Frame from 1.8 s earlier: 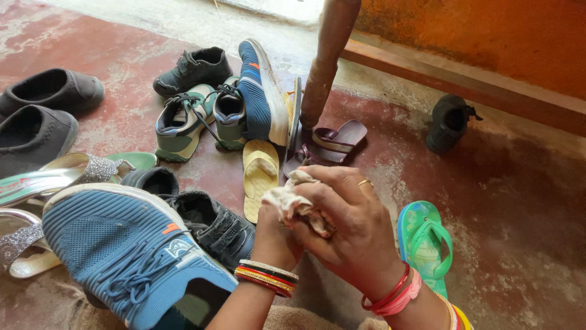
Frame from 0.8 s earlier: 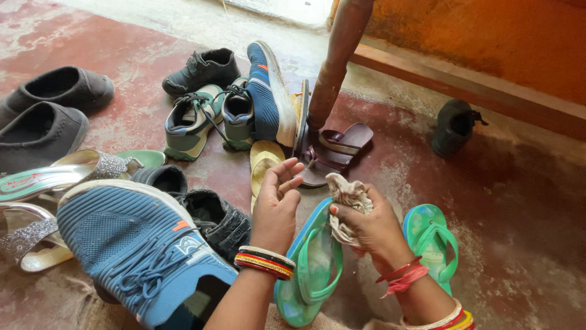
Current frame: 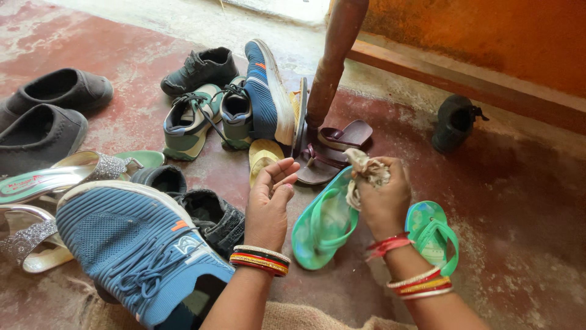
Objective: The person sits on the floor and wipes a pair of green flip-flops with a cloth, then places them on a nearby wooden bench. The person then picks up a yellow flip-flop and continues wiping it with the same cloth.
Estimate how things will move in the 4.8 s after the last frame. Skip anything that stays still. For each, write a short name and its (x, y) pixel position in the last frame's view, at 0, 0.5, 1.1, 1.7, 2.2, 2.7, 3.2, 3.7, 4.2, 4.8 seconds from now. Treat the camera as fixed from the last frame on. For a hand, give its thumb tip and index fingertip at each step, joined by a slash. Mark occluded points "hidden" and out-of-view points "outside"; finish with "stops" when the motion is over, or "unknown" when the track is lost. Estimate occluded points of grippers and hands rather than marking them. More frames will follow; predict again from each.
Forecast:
green flip-flop with blue edge: (326, 220) (339, 186) (300, 212) (335, 208) (329, 213) (326, 212) (323, 211) (322, 209) (332, 215) (318, 209)
crumpled off-white cloth: (366, 176) (396, 152) (319, 188) (383, 180) (368, 193) (327, 203) (351, 203) (351, 197) (367, 206) (350, 203)
left hand: (287, 187)/(290, 163) (297, 189)/(295, 163) (312, 207)/(314, 201) (343, 207)/(344, 183) (345, 209)/(342, 192) (320, 208)/(320, 195) (330, 207)/(325, 194) (335, 211)/(332, 197) (332, 213)/(327, 199) (327, 210)/(320, 200)
right hand: (356, 173)/(376, 165) (381, 158)/(398, 136) (314, 191)/(319, 175) (387, 160)/(382, 149) (368, 178)/(364, 173) (318, 207)/(322, 188) (339, 193)/(342, 190) (343, 198)/(345, 192) (359, 199)/(362, 198) (343, 204)/(352, 194)

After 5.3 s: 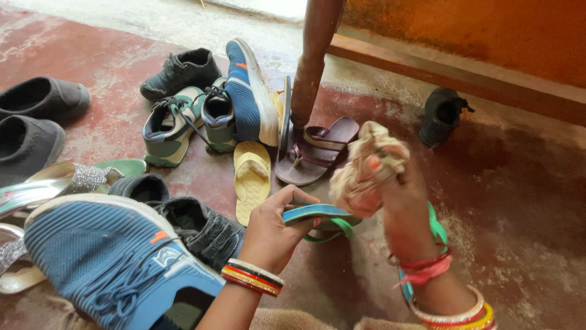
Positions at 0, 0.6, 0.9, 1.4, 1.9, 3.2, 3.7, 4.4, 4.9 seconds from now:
green flip-flop with blue edge: (322, 220) (323, 225) (319, 224) (329, 225) (325, 219) (336, 210) (341, 219) (321, 214) (340, 210)
crumpled off-white cloth: (368, 169) (365, 211) (355, 192) (364, 206) (365, 192) (383, 215) (393, 170) (343, 172) (379, 166)
left hand: (319, 221)/(316, 209) (319, 228)/(319, 215) (320, 228)/(318, 214) (321, 227)/(316, 215) (322, 222)/(322, 208) (325, 211)/(326, 194) (340, 238)/(336, 204) (332, 231)/(317, 188) (344, 237)/(337, 190)
right hand: (377, 169)/(371, 160) (369, 211)/(367, 206) (358, 189)/(352, 186) (368, 205)/(366, 204) (371, 186)/(358, 188) (386, 197)/(373, 206) (393, 162)/(386, 184) (335, 179)/(345, 166) (373, 150)/(364, 155)

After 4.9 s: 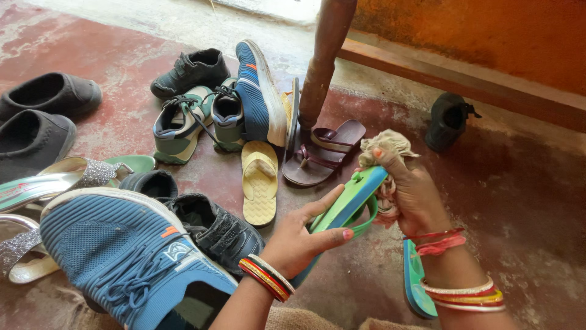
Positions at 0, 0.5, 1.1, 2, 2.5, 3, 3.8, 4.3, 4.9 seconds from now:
green flip-flop with blue edge: (346, 207) (310, 213) (354, 214) (330, 213) (322, 205) (308, 212) (293, 185) (297, 194) (307, 205)
crumpled off-white cloth: (386, 163) (324, 182) (393, 179) (347, 169) (364, 165) (350, 193) (309, 204) (318, 218) (338, 210)
left hand: (351, 234)/(343, 187) (332, 224)/(327, 192) (349, 251)/(353, 191) (357, 239)/(336, 184) (341, 218)/(324, 161) (309, 186)/(302, 159) (295, 178)/(307, 167) (310, 189)/(316, 171) (325, 198)/(319, 175)
right hand: (381, 147)/(371, 152) (325, 188)/(337, 169) (395, 156)/(380, 162) (333, 169)/(329, 178) (359, 166)/(340, 167) (346, 186)/(346, 178) (303, 221)/(313, 202) (310, 224)/(321, 211) (320, 201)/(317, 189)

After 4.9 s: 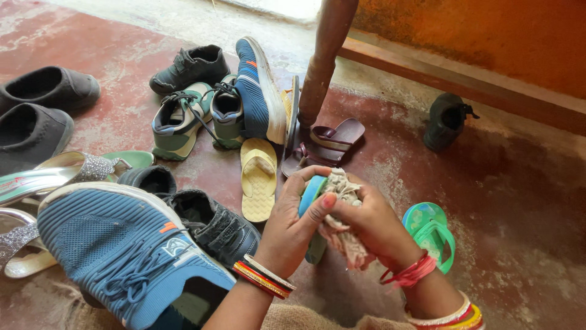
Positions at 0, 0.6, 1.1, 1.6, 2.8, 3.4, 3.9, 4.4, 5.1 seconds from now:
green flip-flop with blue edge: (313, 204) (313, 217) (313, 213) (301, 214) (297, 198) (296, 196) (297, 196) (288, 198) (294, 217)
crumpled off-white cloth: (342, 209) (338, 222) (339, 236) (329, 180) (328, 211) (322, 212) (316, 225) (303, 225) (315, 217)
left hand: (331, 197)/(325, 174) (327, 194)/(323, 167) (328, 196)/(326, 175) (297, 180)/(298, 161) (298, 182)/(295, 161) (296, 179)/(291, 153) (296, 173)/(303, 154) (274, 164)/(289, 149) (293, 181)/(309, 172)
right hand: (325, 200)/(321, 188) (342, 208)/(334, 194) (343, 218)/(339, 208) (337, 205)/(344, 182) (324, 224)/(322, 210) (323, 214)/(314, 204) (322, 218)/(309, 204) (313, 239)/(299, 224) (307, 234)/(314, 202)

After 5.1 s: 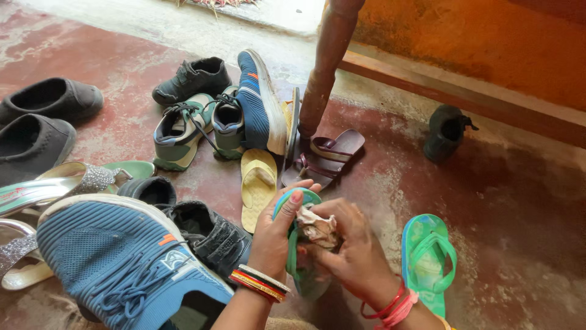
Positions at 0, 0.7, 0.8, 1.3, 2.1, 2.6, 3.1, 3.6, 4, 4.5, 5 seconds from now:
green flip-flop with blue edge: (297, 229) (300, 220) (300, 220) (297, 229) (303, 235) (299, 225) (309, 231) (292, 216) (297, 215) (287, 215) (302, 229)
crumpled off-white cloth: (317, 229) (327, 252) (326, 255) (354, 254) (331, 236) (331, 225) (346, 237) (319, 238) (340, 210) (327, 237) (365, 203)
left hand: (295, 193)/(311, 184) (301, 194)/(306, 181) (300, 192)/(304, 178) (277, 185)/(283, 170) (319, 209)/(319, 189) (313, 205)/(298, 176) (306, 194)/(326, 194) (273, 189)/(302, 191) (288, 202)/(294, 182) (274, 188)/(288, 177) (274, 185)/(300, 186)
right hand: (310, 246)/(316, 214) (309, 252)/(314, 237) (308, 248)/(316, 235) (343, 244)/(343, 231) (320, 263)/(317, 246) (321, 250)/(322, 223) (335, 243)/(330, 219) (314, 254)/(321, 221) (323, 218)/(320, 204) (316, 250)/(326, 223) (367, 198)/(357, 186)

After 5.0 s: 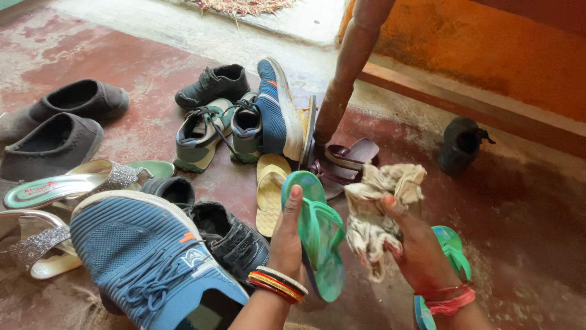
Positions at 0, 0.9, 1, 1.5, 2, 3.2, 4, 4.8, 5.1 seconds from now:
green flip-flop with blue edge: (317, 234) (301, 224) (312, 230) (301, 208) (311, 264) (291, 238) (290, 222) (283, 202) (291, 215)
crumpled off-white cloth: (380, 211) (378, 226) (371, 212) (321, 229) (314, 216) (324, 244) (319, 248) (325, 247) (317, 242)
left hand: (292, 189)/(315, 191) (283, 193)/(293, 181) (313, 194)/(299, 180) (301, 197)/(296, 185) (292, 202)/(301, 192) (273, 183)/(269, 171) (266, 189)/(269, 175) (295, 195)/(275, 174) (279, 192)/(271, 175)
right hand: (382, 206)/(371, 194) (371, 222)/(370, 198) (372, 215)/(368, 189) (329, 253)/(326, 233) (325, 247)/(323, 233) (336, 272)/(324, 257) (314, 269)/(317, 242) (313, 247)/(317, 224) (315, 259)/(321, 224)

